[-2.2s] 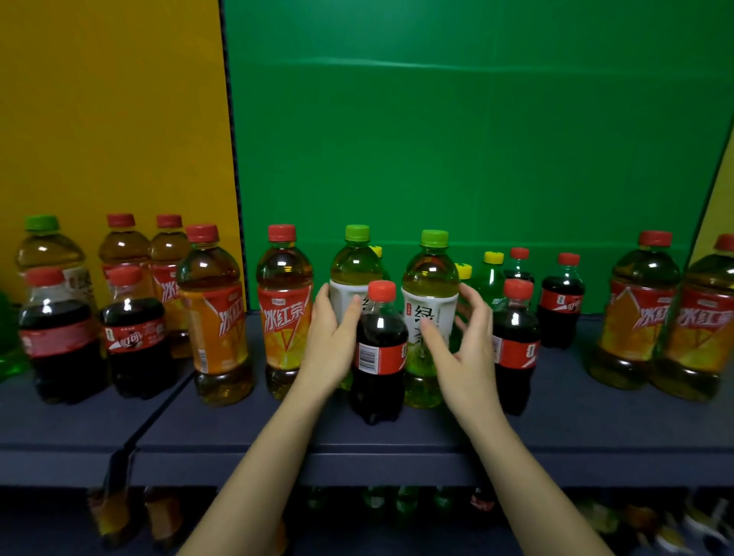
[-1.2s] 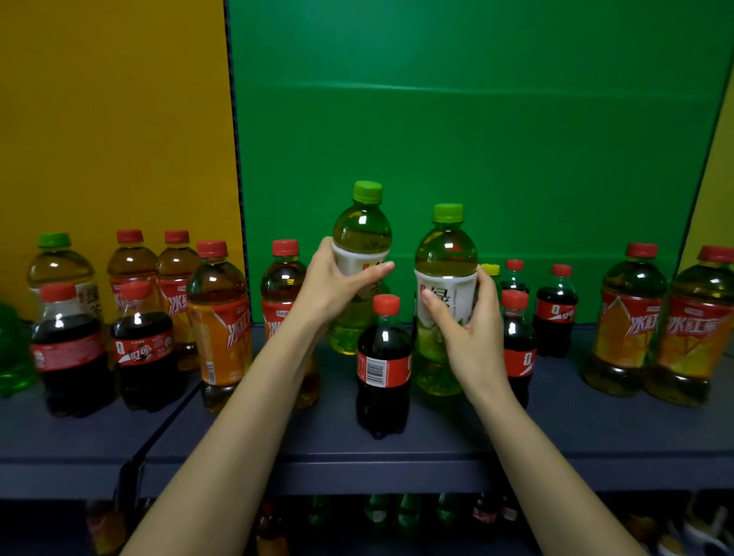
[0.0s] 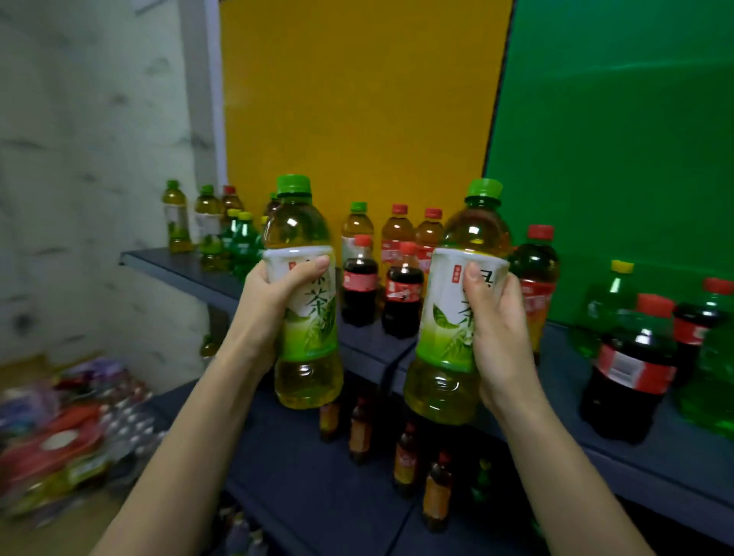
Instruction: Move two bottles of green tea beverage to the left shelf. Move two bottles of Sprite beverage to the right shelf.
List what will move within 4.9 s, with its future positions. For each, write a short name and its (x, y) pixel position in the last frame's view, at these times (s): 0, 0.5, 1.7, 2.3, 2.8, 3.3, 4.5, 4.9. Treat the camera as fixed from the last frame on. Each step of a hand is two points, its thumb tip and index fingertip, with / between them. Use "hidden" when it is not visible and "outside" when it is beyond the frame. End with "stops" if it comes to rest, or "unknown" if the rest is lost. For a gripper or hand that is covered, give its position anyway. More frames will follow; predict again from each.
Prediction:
green tea bottle: (300, 292) (55, 298) (134, 222) (166, 218) (170, 223) (170, 223) (170, 223) hidden
green tea bottle: (461, 303) (214, 290) (154, 221) (179, 221) (179, 221) (179, 221) (179, 221) hidden
small green Sprite bottle: (232, 238) (232, 238) (232, 238) (232, 238) (232, 238) (232, 238) (213, 244) (211, 252)
small green Sprite bottle: (245, 245) (245, 245) (245, 245) (245, 245) (245, 245) (245, 245) (209, 250) (177, 266)
left hand: (328, 267)/(329, 260) (67, 276)/(83, 264) (136, 208)/(142, 205) (162, 211)/(169, 202) (160, 215)/(158, 200) (173, 230)/(187, 215) (211, 245)/(228, 236) (214, 257)/(218, 242)
right hand: (467, 260)/(463, 257) (208, 265)/(231, 254) (140, 212)/(167, 200) (164, 215)/(195, 205) (158, 222)/(177, 203) (212, 237)/(225, 219) (199, 248)/(212, 240) (177, 265)/(174, 251)

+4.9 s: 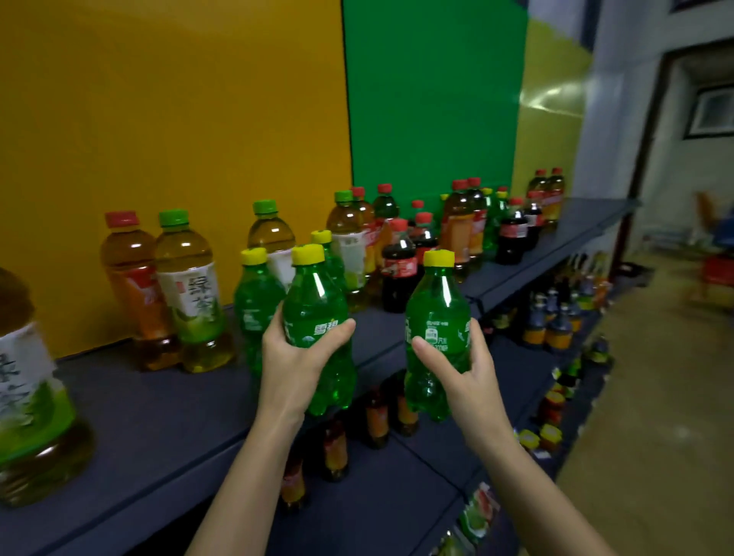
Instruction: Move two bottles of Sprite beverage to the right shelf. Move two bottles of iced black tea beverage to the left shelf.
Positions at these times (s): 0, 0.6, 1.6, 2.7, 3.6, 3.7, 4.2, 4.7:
small green Sprite bottle: (318, 329) (567, 276) (598, 207) (540, 211) (566, 199) stops
small green Sprite bottle: (437, 334) (673, 283) (644, 207) (565, 206) (572, 203) (572, 203) (572, 203) hidden
red-capped iced black tea bottle: (537, 197) (537, 197) (537, 197) (537, 197) (535, 203) (536, 204) (572, 202) (588, 213)
red-capped iced black tea bottle: (554, 197) (554, 197) (554, 197) (554, 197) (547, 201) (549, 201) (576, 201) (582, 202)
left hand: (353, 323)/(328, 302) (596, 274)/(563, 259) (606, 207)/(596, 198) (538, 216)/(516, 208) (547, 204)/(530, 201) (545, 205)/(532, 200) (586, 198)/(565, 198) (598, 204)/(578, 201)
right hand: (410, 346)/(437, 313) (652, 286)/(690, 258) (635, 208)/(642, 196) (563, 209)/(564, 198) (545, 211)/(546, 197) (547, 211)/(548, 198) (573, 209)/(571, 197) (596, 209)/(570, 202)

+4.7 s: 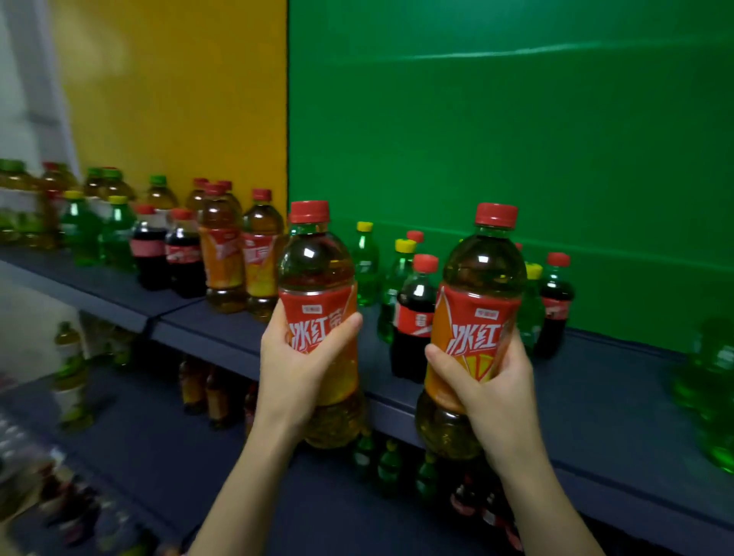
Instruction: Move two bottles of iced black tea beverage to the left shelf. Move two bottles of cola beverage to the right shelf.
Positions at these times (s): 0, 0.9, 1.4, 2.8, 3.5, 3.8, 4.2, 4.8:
red-capped iced black tea bottle: (319, 324) outside (30, 237) (112, 220) stops
red-capped iced black tea bottle: (473, 330) (104, 270) (136, 244) (142, 238) (142, 245) stops
small red-capped cola bottle: (150, 248) (150, 248) (150, 248) (150, 248) (150, 241) (160, 243) (150, 218) (94, 145)
small red-capped cola bottle: (186, 253) (186, 253) (186, 253) (186, 253) (182, 249) (190, 251) (175, 235) (147, 195)
left hand: (372, 325)/(337, 289) outside (49, 237)/(38, 216) (125, 223)/(101, 191) (149, 235)/(161, 208) (158, 241)/(171, 222) (153, 214)/(160, 195) (102, 139)/(105, 125)
right hand: (420, 354)/(455, 313) (34, 280)/(118, 249) (90, 250)/(145, 228) (104, 242)/(148, 233) (153, 241)/(196, 233) (168, 246)/(197, 235) (158, 228)/(187, 215) (126, 192)/(170, 179)

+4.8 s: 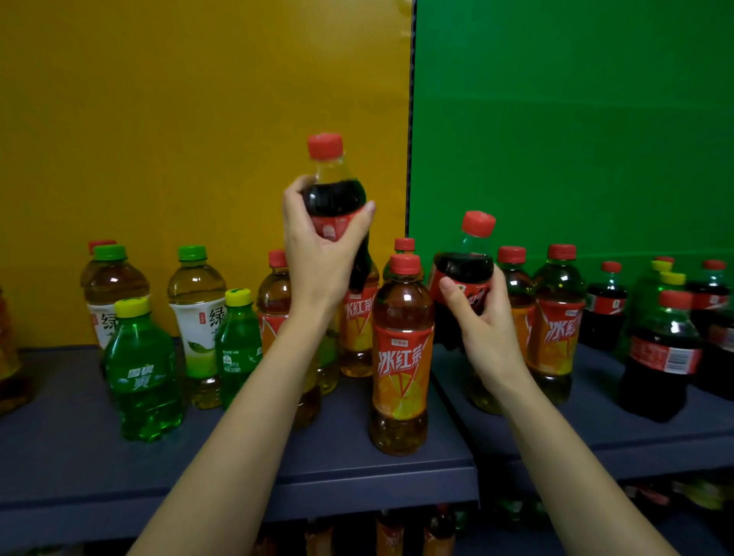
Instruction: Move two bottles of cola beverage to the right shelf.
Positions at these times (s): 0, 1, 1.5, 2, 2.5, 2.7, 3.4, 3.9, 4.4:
small red-capped cola bottle: (336, 213) (552, 412) (697, 390) (654, 360) (597, 338) stops
small red-capped cola bottle: (464, 281) outside outside outside (701, 339) (702, 338) outside stops
red-capped iced black tea bottle: (515, 310) (515, 310) (515, 310) (515, 310) (515, 310) (515, 310) (515, 310) (517, 333) (490, 381)
red-capped iced black tea bottle: (556, 323) (556, 323) (556, 323) (556, 323) (556, 323) (556, 323) (556, 323) (561, 327) (583, 354)
left hand: (370, 202)/(318, 178) (620, 406)/(579, 364) outside/(715, 351) (710, 348)/(669, 323) (647, 335)/(596, 306) (645, 336)/(584, 301) (547, 332)/(483, 300) (539, 347)/(518, 317) (557, 396)/(464, 353)
right hand: (445, 282)/(458, 251) outside/(717, 388) outside outside/(726, 322) (670, 335)/(688, 311) (675, 333)/(690, 308) (580, 326)/(612, 273) (542, 342)/(550, 311) (575, 385)/(557, 332)

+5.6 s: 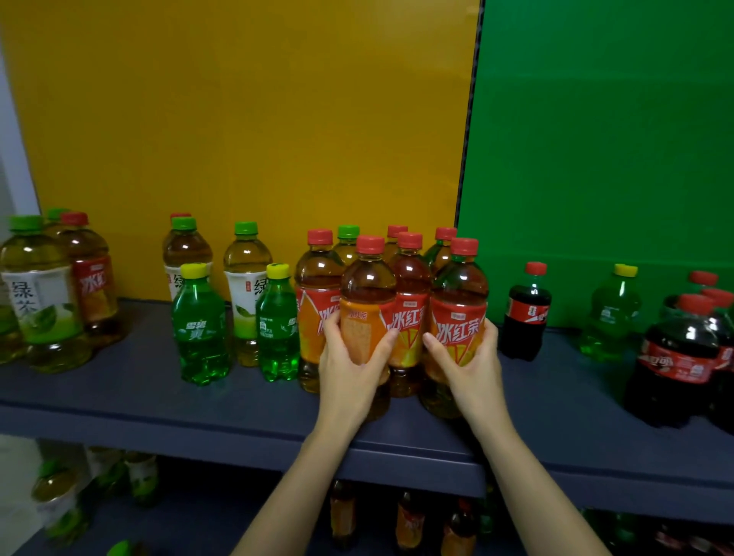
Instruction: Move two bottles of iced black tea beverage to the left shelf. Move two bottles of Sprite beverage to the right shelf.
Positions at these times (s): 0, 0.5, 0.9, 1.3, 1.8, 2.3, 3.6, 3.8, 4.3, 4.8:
small green Sprite bottle: (201, 323) (201, 323) (201, 323) (202, 324) (179, 331) (167, 334) outside outside outside outside
small green Sprite bottle: (279, 322) (279, 322) (279, 322) (266, 320) (261, 328) (257, 343) hidden hidden outside outside
left hand: (397, 331)/(355, 302) (276, 346)/(271, 340) (206, 343)/(172, 309) (218, 338)/(205, 297) (193, 344)/(190, 301) (188, 346)/(183, 306) outside outside outside outside
right hand: (421, 338)/(462, 308) (412, 357)/(433, 323) (247, 352)/(267, 301) (244, 326)/(276, 278) (226, 329)/(272, 286) (208, 344)/(250, 316) unknown

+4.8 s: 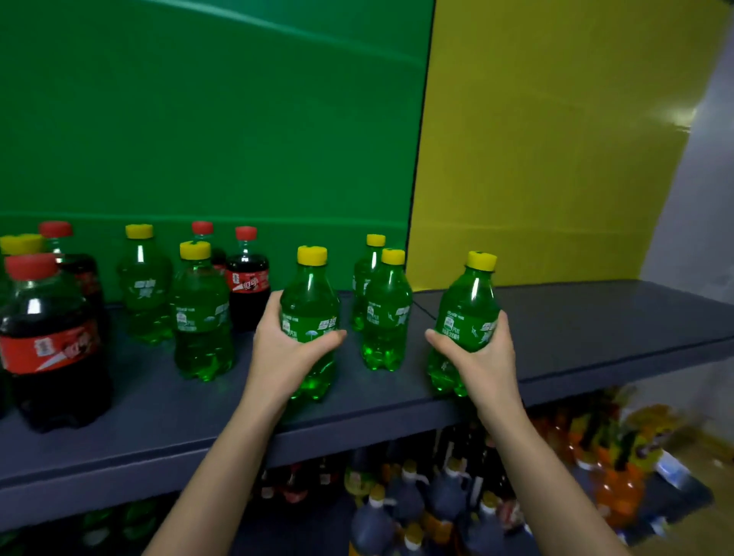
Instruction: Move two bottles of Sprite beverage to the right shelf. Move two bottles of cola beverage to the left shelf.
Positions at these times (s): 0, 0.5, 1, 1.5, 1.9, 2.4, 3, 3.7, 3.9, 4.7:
small green Sprite bottle: (466, 324) (433, 313) (426, 308) (438, 312) stops
small red-capped cola bottle: (206, 243) (206, 243) (206, 243) (206, 243) (206, 243) (204, 265) (197, 203) outside outside outside
small red-capped cola bottle: (247, 279) (247, 279) (247, 279) (247, 279) (247, 279) (252, 275) (262, 217) (159, 175) (70, 243) outside
left hand: (351, 333)/(317, 291) (347, 323)/(311, 290) (351, 329)/(301, 298) (177, 253)/(192, 258) (191, 225)/(188, 217) (219, 268)/(200, 259) (230, 208)/(192, 191) outside outside outside
right hand: (425, 331)/(462, 308) (414, 321)/(443, 289) (425, 315)/(457, 282) (297, 275)/(289, 248) (252, 249)/(258, 219) (222, 279)/(254, 264) (226, 223)/(266, 210) (103, 182)/(152, 165) outside/(56, 219) outside

